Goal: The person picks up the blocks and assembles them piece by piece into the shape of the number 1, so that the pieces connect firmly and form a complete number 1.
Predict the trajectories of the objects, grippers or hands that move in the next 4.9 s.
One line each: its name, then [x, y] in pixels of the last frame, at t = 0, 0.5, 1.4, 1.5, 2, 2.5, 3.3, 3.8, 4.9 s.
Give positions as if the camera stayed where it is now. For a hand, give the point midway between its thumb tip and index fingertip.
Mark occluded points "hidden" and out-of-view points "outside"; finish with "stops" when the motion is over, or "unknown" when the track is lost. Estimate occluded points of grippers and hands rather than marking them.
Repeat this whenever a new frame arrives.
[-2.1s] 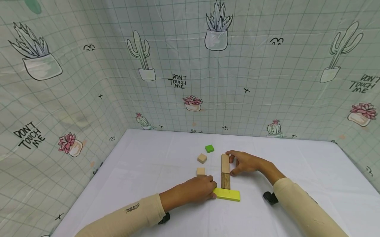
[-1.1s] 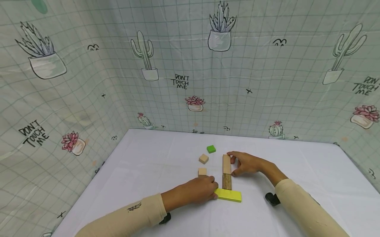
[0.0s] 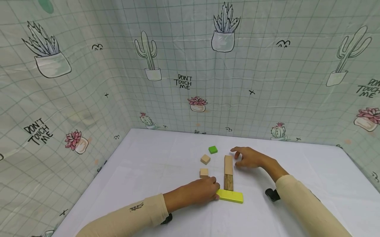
small green block: [213, 149] [213, 149] [213, 149] [213, 149] [213, 149] [213, 150] [218, 148] [222, 148] [227, 149]
right hand: [233, 157] [230, 153] [220, 149] [219, 149] [216, 149] [213, 150] [219, 148] [223, 148] [227, 150]

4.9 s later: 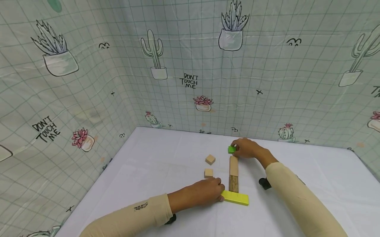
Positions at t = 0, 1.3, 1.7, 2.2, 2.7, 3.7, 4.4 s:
small green block: [232, 149] [239, 152] stops
right hand: [233, 150] [241, 153] stops

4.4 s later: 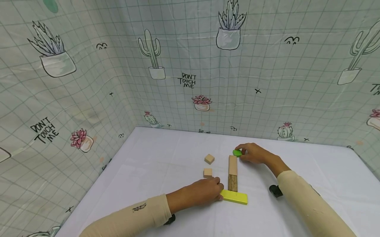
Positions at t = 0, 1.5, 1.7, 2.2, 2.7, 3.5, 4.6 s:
left hand: [222, 193] [208, 156] [208, 156] [209, 160] [210, 160] [211, 159] [213, 156]

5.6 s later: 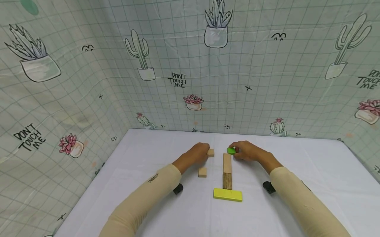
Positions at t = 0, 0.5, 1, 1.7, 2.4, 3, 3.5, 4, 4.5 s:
small square wooden block: [211, 153] [212, 153] [213, 152] [216, 151] [218, 151] [221, 150] stops
left hand: [209, 153] [211, 152] [212, 152] [214, 151] [217, 150] [220, 151] stops

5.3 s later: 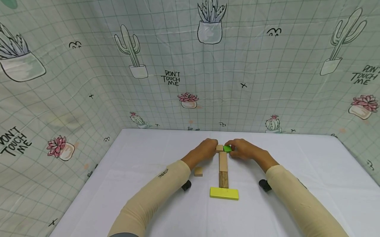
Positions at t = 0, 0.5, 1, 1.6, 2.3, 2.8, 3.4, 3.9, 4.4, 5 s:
left hand: [217, 149] [217, 149] [218, 149] [218, 149] [215, 148] [210, 149] [205, 158] [202, 168] [201, 172] [200, 172]

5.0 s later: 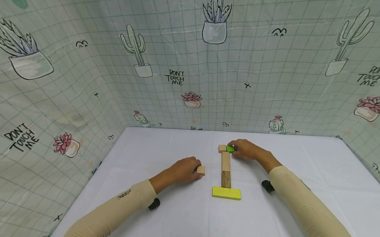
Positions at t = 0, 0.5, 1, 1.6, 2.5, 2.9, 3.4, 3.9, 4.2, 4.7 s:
small square wooden block: [201, 170] [200, 171] [201, 170] [201, 170] [203, 168] [204, 167] [205, 165] [207, 161] [207, 159] [207, 157]
left hand: [202, 172] [202, 172] [202, 172] [203, 171] [204, 170] [205, 169] [206, 167] [208, 163] [209, 161] [209, 159]

